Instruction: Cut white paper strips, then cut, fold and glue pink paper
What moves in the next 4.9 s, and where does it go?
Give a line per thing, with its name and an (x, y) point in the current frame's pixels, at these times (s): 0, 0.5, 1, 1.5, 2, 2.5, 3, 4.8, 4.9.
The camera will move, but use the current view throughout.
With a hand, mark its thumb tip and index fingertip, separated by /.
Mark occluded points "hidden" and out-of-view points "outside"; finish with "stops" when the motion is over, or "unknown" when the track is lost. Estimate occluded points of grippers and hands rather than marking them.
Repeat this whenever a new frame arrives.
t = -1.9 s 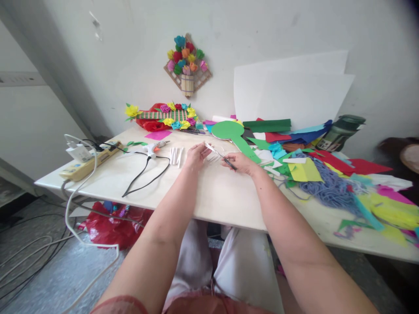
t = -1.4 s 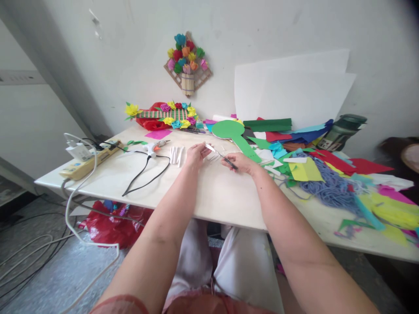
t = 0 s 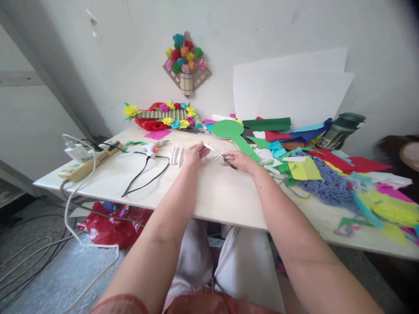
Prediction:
folded white paper strip: (208, 147) (210, 147) (209, 147) (208, 147) (211, 148) (210, 149) (210, 148) (217, 152) (217, 152)
left hand: (204, 142)/(205, 144) (205, 145)/(207, 146) (205, 145)/(208, 146) (204, 145)/(207, 146) (207, 147)/(210, 147) (206, 147)/(209, 147) (205, 147)/(208, 147) (213, 146)/(214, 149) (213, 146)/(214, 149)
right hand: (220, 164)/(220, 159) (224, 165)/(223, 157) (223, 165)/(222, 154) (222, 164)/(220, 149) stops

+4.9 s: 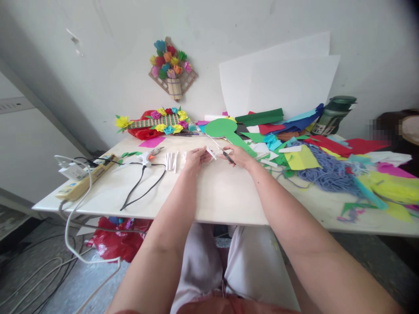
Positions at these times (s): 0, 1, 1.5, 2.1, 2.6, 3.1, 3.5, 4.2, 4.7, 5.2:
black-handled scissors: (222, 151) (218, 155) (219, 154) (219, 153) (219, 153) (218, 154) (217, 154) (227, 143) (228, 142) (224, 143)

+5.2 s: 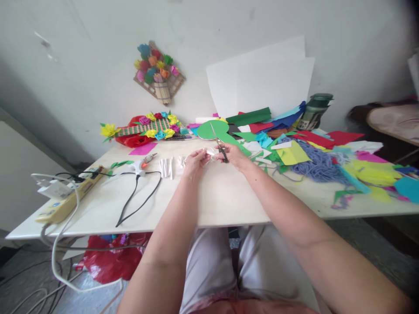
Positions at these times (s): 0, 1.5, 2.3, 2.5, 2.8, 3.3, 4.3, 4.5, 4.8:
black-handled scissors: (219, 145) (218, 159) stops
folded white paper strip: (211, 153) (202, 153) (203, 154) (203, 154) (202, 154) (201, 153) stops
left hand: (205, 149)/(205, 151) (197, 150)/(199, 149) (198, 150)/(198, 151) (198, 150)/(198, 151) (197, 151)/(197, 151) (196, 150)/(196, 151) (199, 151)/(199, 151) stops
right hand: (215, 155)/(216, 149) (217, 163)/(219, 167) (216, 164)/(222, 167) (216, 165)/(222, 167) (220, 166)/(225, 167) (217, 165)/(222, 166) (216, 164)/(218, 164) stops

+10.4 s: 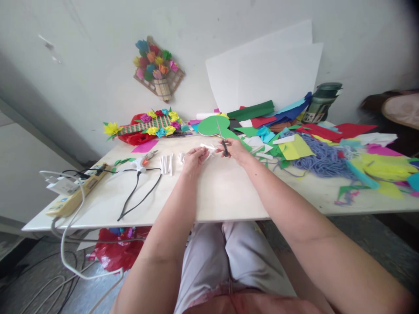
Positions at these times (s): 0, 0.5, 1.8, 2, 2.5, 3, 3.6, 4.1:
black-handled scissors: (223, 140) (220, 140) (217, 152) (216, 153) stops
folded white paper strip: (209, 148) (210, 147) (204, 150) (202, 150) stops
left hand: (205, 148)/(204, 149) (207, 148)/(205, 149) (198, 144)/(198, 148) (197, 145)/(198, 148) stops
right hand: (217, 146)/(219, 144) (215, 149)/(217, 143) (215, 149)/(216, 157) (214, 154)/(217, 160) (215, 158)/(218, 162) (214, 160)/(217, 163) (213, 161)/(219, 163) (213, 161)/(221, 162)

